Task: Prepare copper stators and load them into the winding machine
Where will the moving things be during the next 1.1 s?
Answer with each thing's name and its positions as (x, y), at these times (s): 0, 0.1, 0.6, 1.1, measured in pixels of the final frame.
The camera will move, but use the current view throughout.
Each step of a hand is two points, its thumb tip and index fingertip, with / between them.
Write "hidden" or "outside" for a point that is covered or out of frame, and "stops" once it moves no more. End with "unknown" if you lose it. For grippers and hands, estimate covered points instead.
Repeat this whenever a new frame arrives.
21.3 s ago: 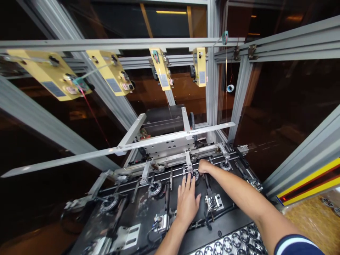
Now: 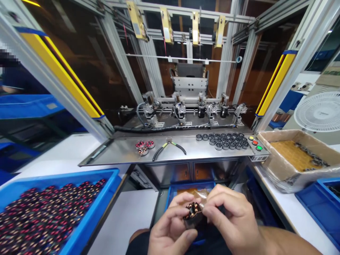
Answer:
copper-wound stator: (193, 214) (191, 213) (190, 215) (201, 220)
right hand: (204, 212)/(207, 225) (200, 217)/(205, 230) (208, 222)/(190, 237) (206, 224)/(202, 209)

